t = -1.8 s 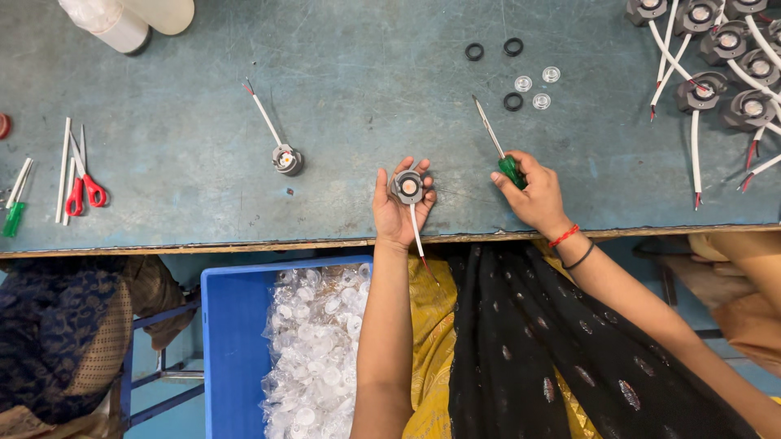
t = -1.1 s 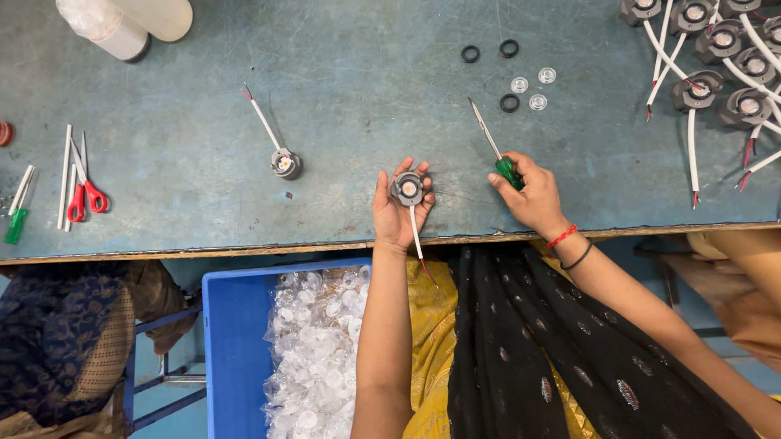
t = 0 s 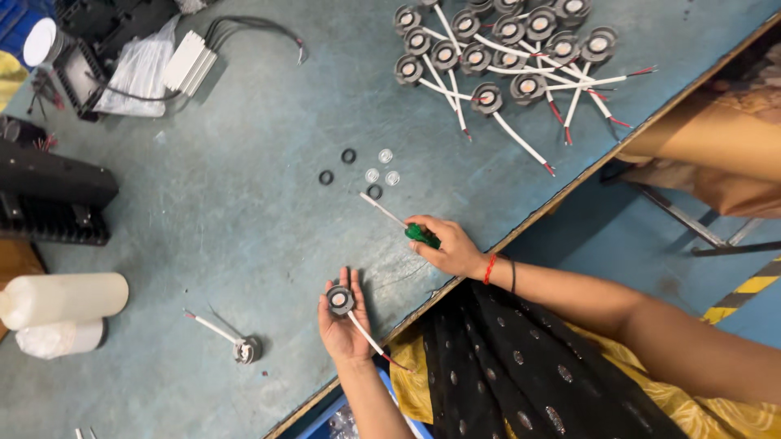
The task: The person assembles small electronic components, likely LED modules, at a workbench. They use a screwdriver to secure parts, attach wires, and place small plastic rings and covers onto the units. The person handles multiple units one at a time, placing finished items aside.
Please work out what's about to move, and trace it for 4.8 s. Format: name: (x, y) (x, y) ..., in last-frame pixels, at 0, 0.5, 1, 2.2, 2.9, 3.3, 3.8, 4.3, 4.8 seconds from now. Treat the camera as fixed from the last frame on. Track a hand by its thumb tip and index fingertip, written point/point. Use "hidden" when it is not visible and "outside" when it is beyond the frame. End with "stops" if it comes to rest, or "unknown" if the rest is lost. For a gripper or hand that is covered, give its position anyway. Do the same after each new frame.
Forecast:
grey LED module with white cable: (340, 300) (390, 206) (443, 119) (462, 110) stops
grey LED module with white cable: (246, 350) (246, 350) (246, 350) (246, 350) (350, 310) (360, 305) (380, 305) (385, 313) (403, 323)
green-handled screwdriver: (404, 224) (548, 137) (580, 136) (460, 208) (422, 224) (396, 247) (388, 256) (376, 278) (376, 278)
left hand: (319, 297)/(332, 279) (390, 199)/(389, 197) (449, 111)/(434, 108) (245, 369)/(230, 379) (362, 306)/(337, 310) (373, 304)/(341, 299) (398, 316)/(354, 296) (399, 328)/(360, 307) (417, 338)/(380, 313)
right hand: (413, 246)/(407, 223) (509, 184)/(515, 163) (522, 191)/(529, 168) (498, 217)/(492, 198) (480, 216)/(472, 197) (477, 208)/(470, 190) (470, 204)/(467, 187) (465, 191)/(463, 180) (432, 309)/(413, 300)

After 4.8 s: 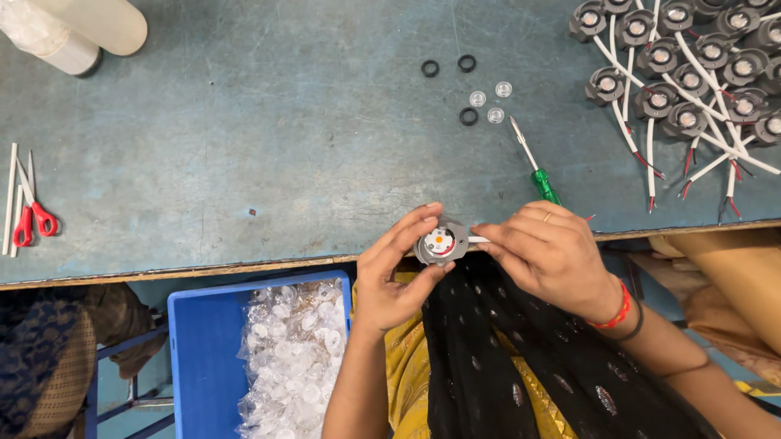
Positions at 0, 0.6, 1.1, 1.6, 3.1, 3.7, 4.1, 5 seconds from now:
grey LED module with white cable: (441, 241) (439, 247) (438, 247) (413, 241) (425, 210) (424, 204) (440, 198) (444, 199)
small clear plastic lens: (495, 115) (495, 115) (495, 115) (495, 115) (495, 115) (505, 169) (442, 199) (444, 200)
left hand: (446, 264)/(435, 217) (441, 275)/(432, 227) (438, 271)/(433, 226) (420, 267)/(405, 221) (440, 222)/(422, 186) (437, 220)/(416, 178) (454, 217)/(437, 173) (453, 218)/(437, 174)
right hand: (484, 247)/(476, 226) (487, 260)/(491, 249) (486, 264)/(484, 245) (497, 262)/(495, 246) (497, 135)/(510, 114) (502, 172)/(512, 165) (453, 209)/(451, 202) (454, 227)/(445, 205)

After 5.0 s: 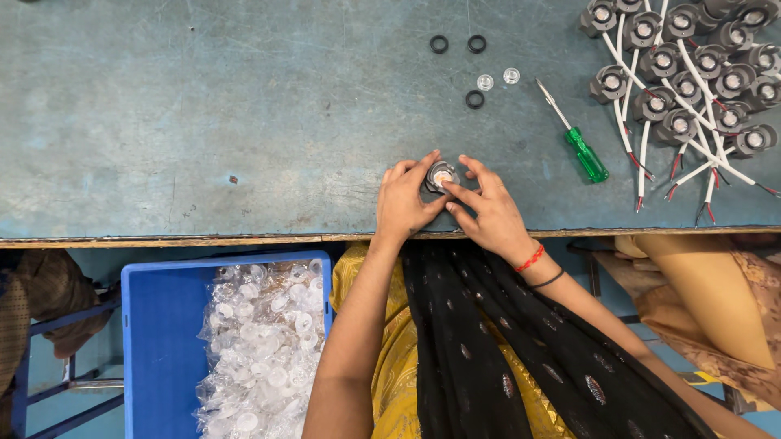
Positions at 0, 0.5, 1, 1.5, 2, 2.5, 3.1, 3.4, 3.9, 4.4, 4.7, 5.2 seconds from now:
grey LED module with white cable: (442, 178) (442, 178) (441, 177) (442, 176) (442, 172) (443, 171) (443, 170) (444, 169) (444, 168) (445, 159) stops
small clear plastic lens: (442, 178) (441, 178) (442, 177) (447, 176) (437, 174) (434, 173) (433, 174) (433, 174) (430, 176) (414, 177) stops
black plastic ring: (475, 99) (475, 99) (475, 99) (475, 99) (489, 144) (472, 146) (488, 151) (489, 150) (489, 154) (450, 156) stops
left hand: (448, 198)/(437, 151) (451, 198)/(437, 151) (452, 197)/(436, 150) (451, 197)/(437, 149) (450, 193)/(432, 144) (448, 190)/(436, 144) (448, 189)/(435, 143) (450, 188)/(438, 142) (451, 187)/(438, 141) (451, 178)/(438, 127) stops
right hand: (449, 207)/(443, 183) (455, 205)/(445, 178) (457, 207)/(443, 179) (476, 126)/(479, 103) (485, 154)/(490, 145) (478, 160)/(480, 137) (481, 163)/(493, 134) (482, 159)/(490, 139) (484, 160)/(492, 143) (453, 169)/(448, 146) (456, 169)/(448, 149) (464, 171)/(450, 150)

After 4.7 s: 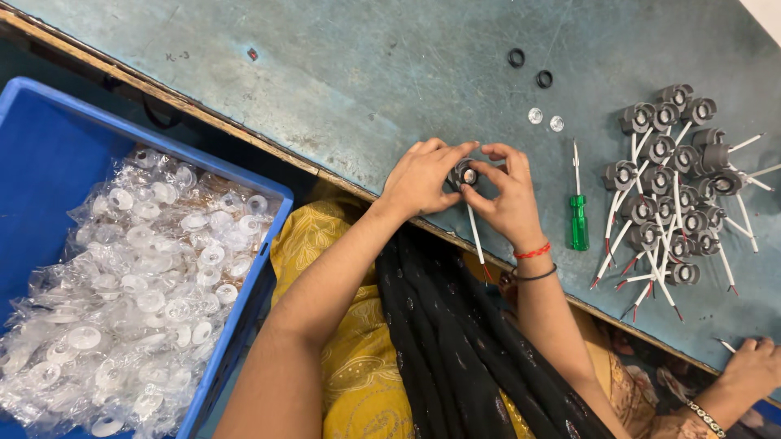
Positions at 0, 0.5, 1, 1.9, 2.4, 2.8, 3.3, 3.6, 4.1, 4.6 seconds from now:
right hand: (466, 189)/(471, 166) (474, 194)/(475, 168) (472, 195)/(474, 168) (471, 197)/(473, 171) (468, 197)/(473, 173) (470, 195)/(481, 180) (463, 193)/(478, 174) (474, 193)/(475, 178) (465, 200)/(467, 192) (465, 197)/(467, 192)

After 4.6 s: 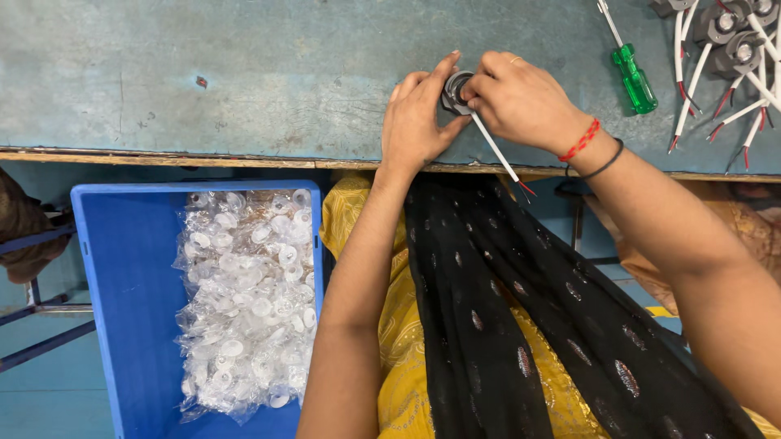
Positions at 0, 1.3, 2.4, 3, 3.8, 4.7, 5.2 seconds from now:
right hand: (473, 104)/(473, 97) (466, 107)/(473, 83) (477, 102)/(472, 93) (477, 103)/(469, 94) (479, 108)/(469, 77) (480, 102)/(467, 79) (481, 102)/(477, 79)

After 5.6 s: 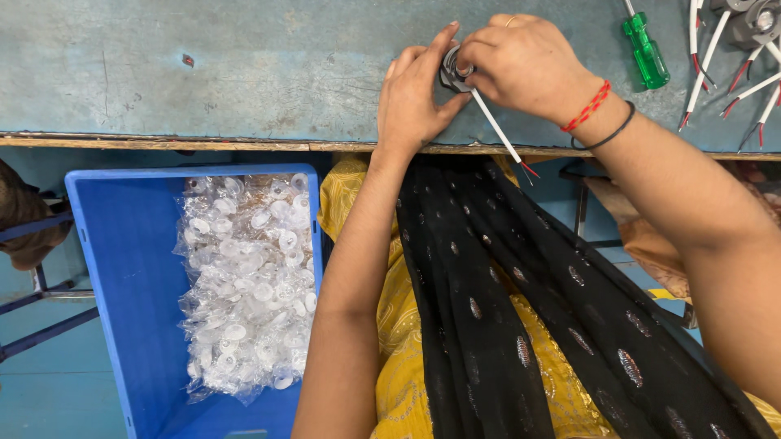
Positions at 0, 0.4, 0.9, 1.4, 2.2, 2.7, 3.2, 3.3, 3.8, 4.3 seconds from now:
grey LED module with white cable: (459, 68) (461, 68) (458, 72) (454, 75) (456, 75) (452, 75) (448, 50) stops
small clear plastic lens: (464, 68) (464, 68) (459, 71) hidden hidden hidden (442, 50) stops
black plastic ring: (464, 67) (464, 67) (458, 71) (452, 74) (454, 71) (446, 74) outside stops
left hand: (467, 101)/(453, 22) (464, 99)/(452, 22) (460, 102)/(446, 27) (457, 101)/(440, 30) (456, 104)/(439, 29) (452, 105)/(436, 33) (434, 86)/(422, 24) (422, 75)/(422, 12) outside outside
right hand: (473, 79)/(471, 68) (468, 85)/(464, 63) (463, 77)/(472, 63) (464, 84)/(455, 72) (463, 84)/(455, 76) (448, 86)/(452, 82) outside (549, 1)/outside outside outside/(538, 1)

